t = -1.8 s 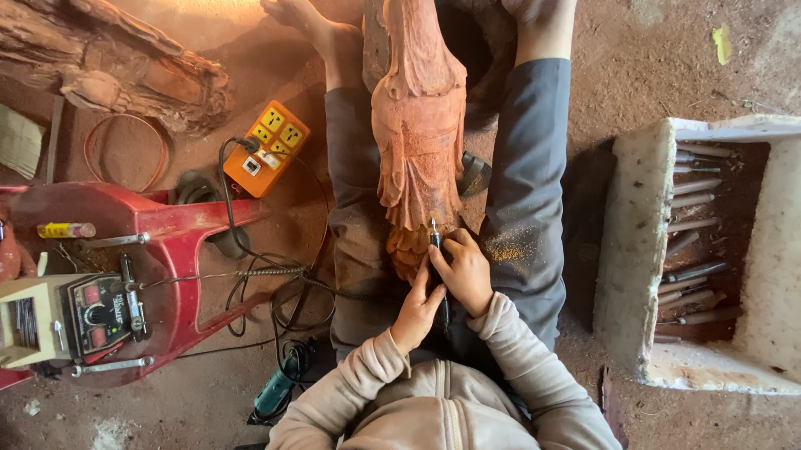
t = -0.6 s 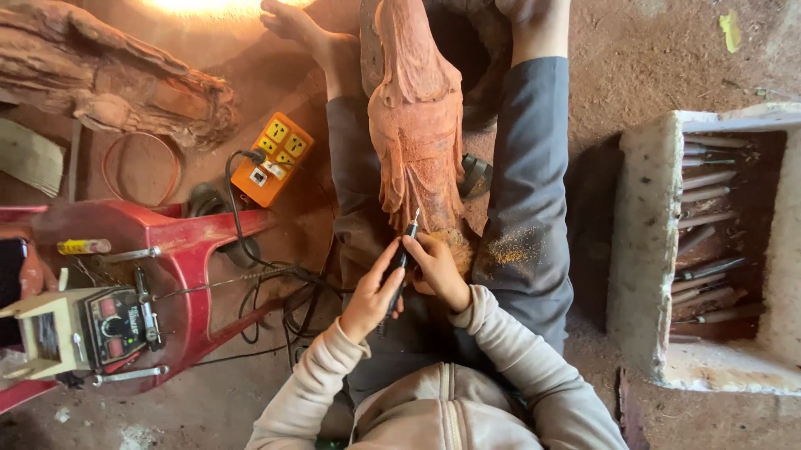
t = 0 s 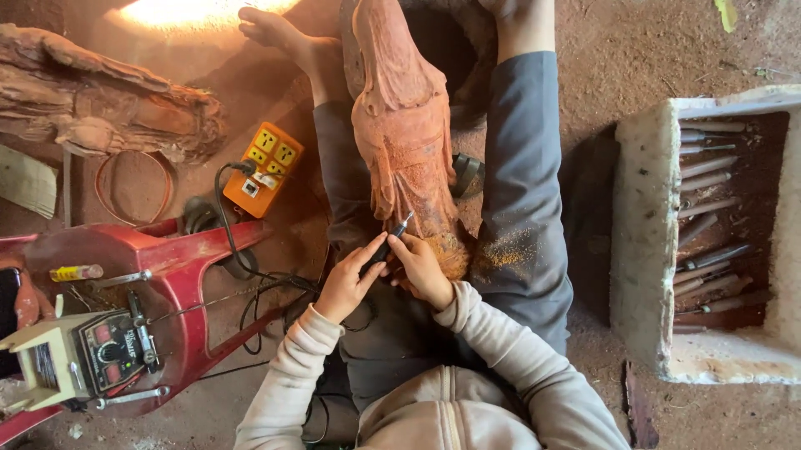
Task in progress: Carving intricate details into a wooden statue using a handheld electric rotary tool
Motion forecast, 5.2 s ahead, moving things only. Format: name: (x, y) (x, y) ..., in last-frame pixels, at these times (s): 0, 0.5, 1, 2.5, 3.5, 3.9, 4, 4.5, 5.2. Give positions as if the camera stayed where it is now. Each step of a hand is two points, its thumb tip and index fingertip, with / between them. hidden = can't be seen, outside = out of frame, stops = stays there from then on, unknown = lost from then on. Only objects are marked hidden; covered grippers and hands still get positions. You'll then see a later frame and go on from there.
black handheld rotary carving tool: (378, 255) (382, 258) (401, 307) (444, 299) (455, 314) (421, 340) (415, 341) (437, 332) (509, 286)
left hand: (385, 266)/(387, 233) (388, 271)/(389, 238) (402, 308)/(400, 279) (456, 309)/(433, 272) (462, 328)/(444, 284) (408, 327)/(425, 301) (406, 331)/(420, 308) (456, 335)/(450, 339) (550, 283)/(538, 303)
right hand: (391, 233)/(385, 242) (393, 236)/(388, 247) (405, 268)/(411, 289) (430, 256)/(444, 276) (450, 275)/(455, 296) (439, 291)/(438, 306) (433, 293)/(433, 311) (440, 285)/(440, 303) (464, 275)/(485, 283)

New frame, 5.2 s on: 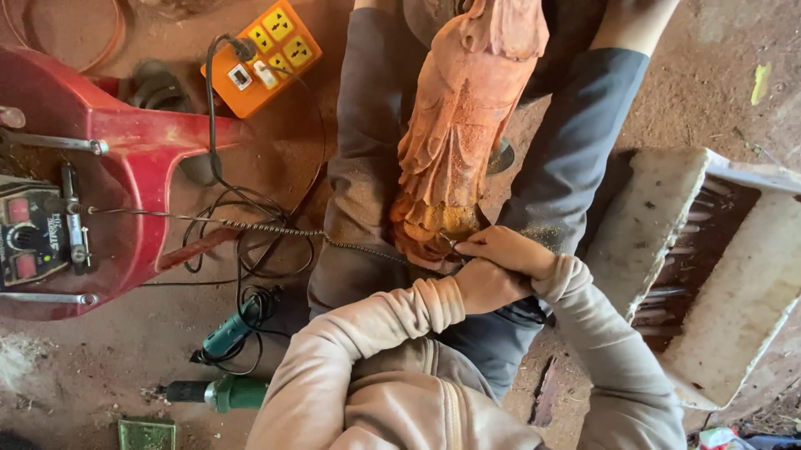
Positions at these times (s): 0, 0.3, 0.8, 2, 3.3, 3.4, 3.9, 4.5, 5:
black handheld rotary carving tool: (493, 267) (494, 265) (496, 265) (497, 263) (403, 303) (403, 300) (398, 302) (405, 290) (397, 292)
left hand: (532, 273)/(514, 288) (535, 266)/(519, 279) (533, 263)/(519, 275) (530, 261)/(522, 267) (425, 310)/(425, 305) (425, 306)/(425, 302) (414, 313)/(419, 308) (420, 309)/(422, 297) (412, 317)/(415, 300)
right hand: (456, 247)/(467, 258) (460, 245)/(470, 257) (458, 244)/(468, 254) (459, 245)/(468, 254) (411, 253)/(403, 266) (411, 251)/(404, 265) (411, 258)/(406, 273) (425, 249)/(417, 266) (411, 251)/(404, 268)

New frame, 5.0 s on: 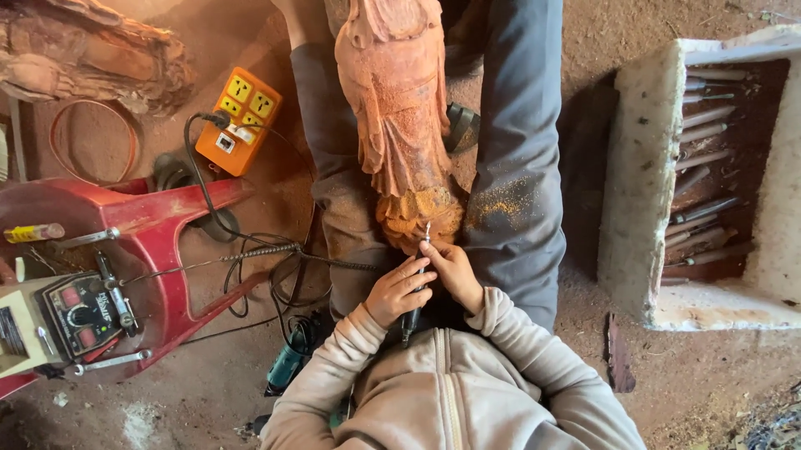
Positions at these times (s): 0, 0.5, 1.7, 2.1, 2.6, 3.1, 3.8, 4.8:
black handheld rotary carving tool: (416, 288) (400, 290) (388, 293) (371, 279) (383, 288) (386, 292) (384, 294) (369, 274)
left hand: (430, 308)/(433, 291) (417, 302)/(418, 292) (402, 295)/(406, 293) (389, 285)/(389, 281) (399, 289)/(402, 288) (402, 289)/(405, 290) (401, 290)/(403, 290) (383, 278)/(382, 276)
right hand: (423, 244)/(422, 262) (403, 246)/(407, 266) (413, 251)/(411, 269) (407, 250)/(404, 265) (415, 248)/(408, 262) (418, 247)/(414, 265) (414, 246)/(411, 264) (403, 248)/(398, 262)

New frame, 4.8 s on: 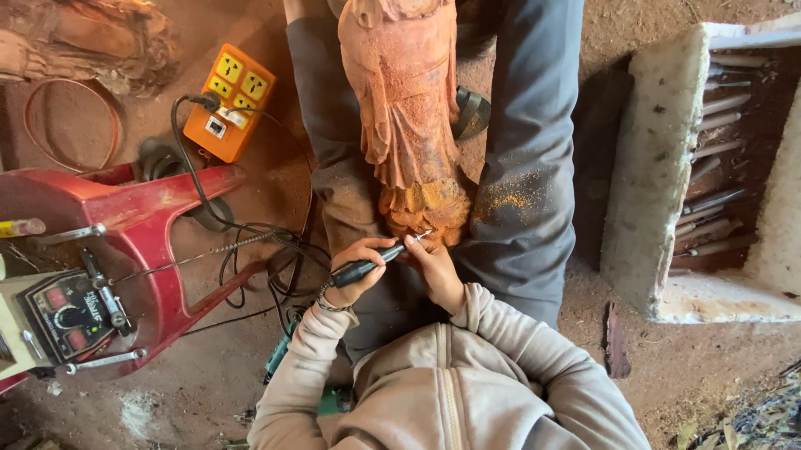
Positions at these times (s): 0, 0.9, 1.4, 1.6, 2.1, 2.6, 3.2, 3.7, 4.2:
left hand: (386, 267)/(385, 265) (384, 260)/(379, 259) (376, 257)/(372, 257) (376, 256)/(372, 255) (376, 257)/(371, 255) (384, 259)/(380, 257) (385, 266)/(382, 265) (397, 272)/(395, 270) (386, 272)/(385, 266)

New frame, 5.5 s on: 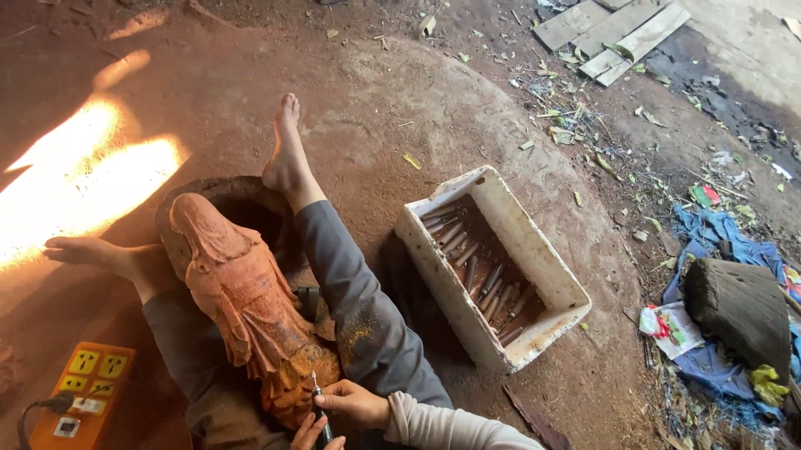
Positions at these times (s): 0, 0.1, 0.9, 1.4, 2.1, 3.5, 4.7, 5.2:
right hand: (319, 402)/(321, 417) (319, 402)/(322, 417) (319, 398)/(322, 414) (318, 398)/(324, 413) (319, 398)/(322, 412) (321, 397)/(335, 411) stops

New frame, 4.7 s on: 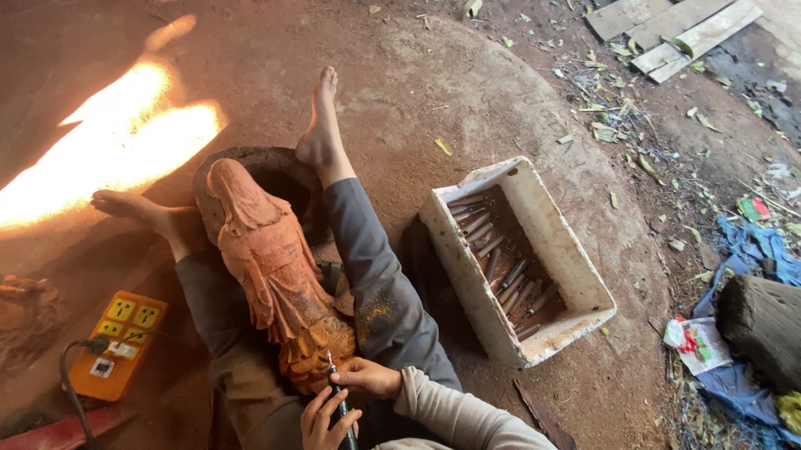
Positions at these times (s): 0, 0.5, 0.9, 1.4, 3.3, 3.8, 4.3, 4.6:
black handheld rotary carving tool: (342, 406) (342, 405) (338, 405) (337, 405) (329, 410) (329, 413) outside (331, 449)
right hand: (334, 377)/(346, 393) (334, 377)/(344, 391) (332, 380)/(343, 395) (332, 381)/(340, 396) (326, 398)/(321, 409) (326, 402)/(321, 412) (328, 428)/(330, 440) (333, 397)/(339, 414)

